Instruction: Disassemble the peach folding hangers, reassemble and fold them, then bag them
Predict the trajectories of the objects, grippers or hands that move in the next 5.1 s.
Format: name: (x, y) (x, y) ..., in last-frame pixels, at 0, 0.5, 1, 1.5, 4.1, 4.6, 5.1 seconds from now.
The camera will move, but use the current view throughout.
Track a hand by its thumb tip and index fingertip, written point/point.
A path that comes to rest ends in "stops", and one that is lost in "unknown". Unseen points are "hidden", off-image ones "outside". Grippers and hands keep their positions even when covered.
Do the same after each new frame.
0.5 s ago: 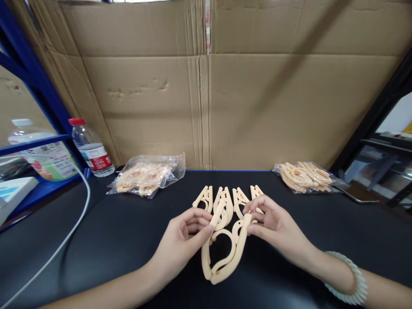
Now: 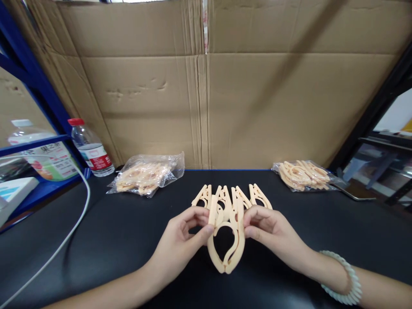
peach folding hanger: (226, 233) (226, 229) (225, 229) (269, 193) hidden hidden hidden
right hand: (243, 230)/(245, 231) (242, 241)/(227, 226) (246, 250)/(231, 241) (273, 185)/(266, 192) (256, 183)/(251, 188) (257, 183)/(252, 188) (256, 186)/(253, 194)

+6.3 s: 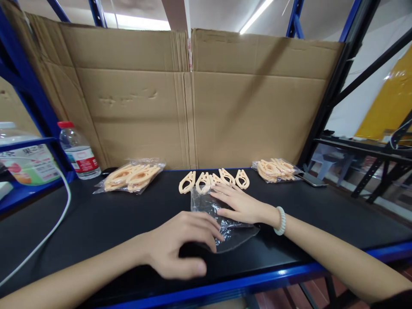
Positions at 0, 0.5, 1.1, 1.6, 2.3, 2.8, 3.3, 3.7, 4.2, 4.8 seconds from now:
peach folding hanger: (242, 179) (248, 182) (254, 184) (221, 243) (221, 201) (222, 227) stops
peach folding hanger: (227, 178) (227, 178) (227, 178) (227, 178) (227, 178) (226, 179) (229, 203) (234, 263) (206, 236) (207, 213)
clear plastic bag: (220, 221) (218, 211) (220, 213) (219, 216) (215, 228) (225, 231) (218, 241) (215, 239) (203, 231) (213, 233)
left hand: (210, 259)/(219, 256) (202, 230)/(212, 223) (201, 232)/(219, 229) (200, 245)/(225, 228) (201, 246)/(226, 222) (202, 253)/(229, 231) (195, 257)/(211, 253) (194, 272)/(206, 242) (207, 300)/(213, 269) outside/(238, 286)

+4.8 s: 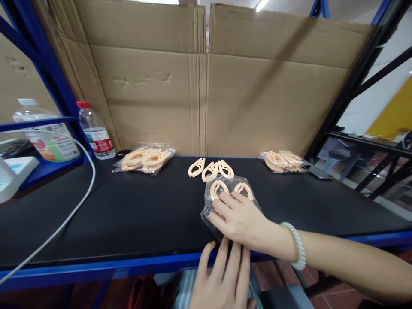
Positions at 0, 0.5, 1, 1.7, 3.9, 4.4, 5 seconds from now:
peach folding hanger: (225, 169) (226, 169) (233, 169) (259, 231) (244, 190) stops
peach folding hanger: (210, 172) (210, 172) (210, 172) (210, 172) hidden (222, 194) (222, 192)
clear plastic bag: (230, 206) (243, 216) (243, 214) (242, 210) (243, 210) (233, 215) (242, 212)
left hand: (258, 286)/(249, 251) (221, 228)/(230, 220) (210, 227)/(220, 230) (209, 230)/(231, 209) (211, 227)/(225, 214) (210, 226)/(224, 212) (208, 226)/(225, 211)
right hand: (216, 214)/(219, 218) (232, 168)/(223, 167) (244, 168)/(236, 166) (297, 267)/(269, 259) unknown

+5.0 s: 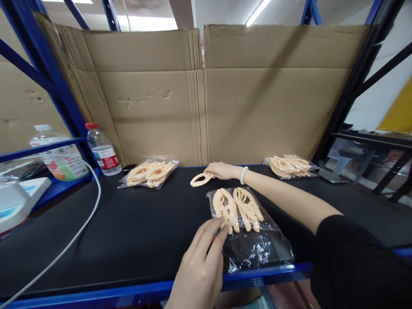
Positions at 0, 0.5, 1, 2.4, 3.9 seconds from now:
peach folding hanger: (203, 179) (273, 204) (250, 208) hidden hidden
clear plastic bag: (249, 228) (246, 228) (238, 224) (235, 224) (273, 231)
left hand: (213, 245)/(230, 228) (216, 246)/(232, 225) (217, 244)/(233, 223) (208, 238)/(217, 237) (239, 234)/(253, 238)
right hand: (212, 174)/(205, 174) (301, 206)/(291, 199) (253, 241)/(247, 237) (272, 225)/(273, 219) (335, 226)/(325, 232)

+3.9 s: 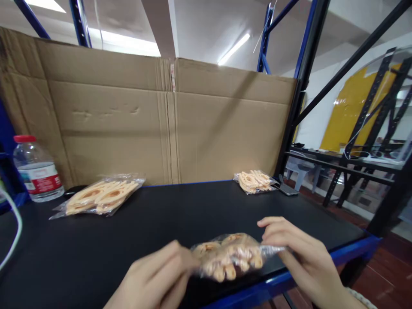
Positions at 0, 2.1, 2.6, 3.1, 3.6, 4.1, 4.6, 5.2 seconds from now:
clear plastic bag: (230, 256) (255, 179) stops
clear plastic hanger bag: (101, 194) (101, 200) (102, 200) (105, 198) (116, 190) (173, 224) (177, 233) (178, 219)
left hand: (186, 267)/(201, 269) (78, 203)/(70, 203) (89, 198)/(83, 198) (89, 190)/(84, 189) (103, 181)/(103, 181) (166, 212)/(162, 206) (170, 207)/(171, 199) (169, 221)/(168, 205)
right hand: (275, 244)/(267, 252) (122, 189)/(123, 192) (122, 188)/(124, 192) (118, 186)/(121, 190) (140, 176)/(140, 179) (191, 210)/(188, 218) (206, 211)/(200, 216) (204, 212)/(195, 217)

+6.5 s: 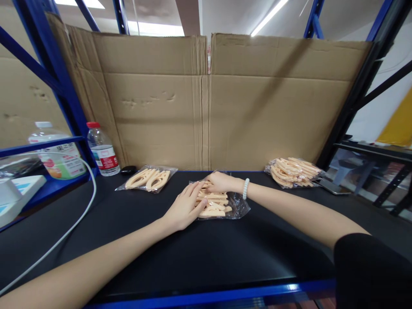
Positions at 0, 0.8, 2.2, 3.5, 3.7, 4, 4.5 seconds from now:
clear plastic hanger bag: (216, 202) (220, 203) (221, 200) (216, 210) (212, 207) (186, 182) (165, 170)
bunch of peach folding hangers: (211, 189) (217, 187) (247, 190) stops
bunch of peach folding hangers: (213, 209) (213, 209) (213, 209) (209, 205) (209, 199) (220, 174) (214, 183)
left hand: (206, 200)/(206, 184) (206, 201)/(203, 183) (205, 200)/(204, 185) (195, 186)/(191, 181) (193, 185)/(193, 190) (169, 171)/(167, 176) (152, 164)/(145, 152)
right hand: (206, 193)/(206, 189) (211, 199)/(212, 190) (238, 194)/(228, 199) (207, 217)/(210, 207) (213, 207)/(211, 200) (223, 181)/(218, 178) (214, 187)/(215, 185)

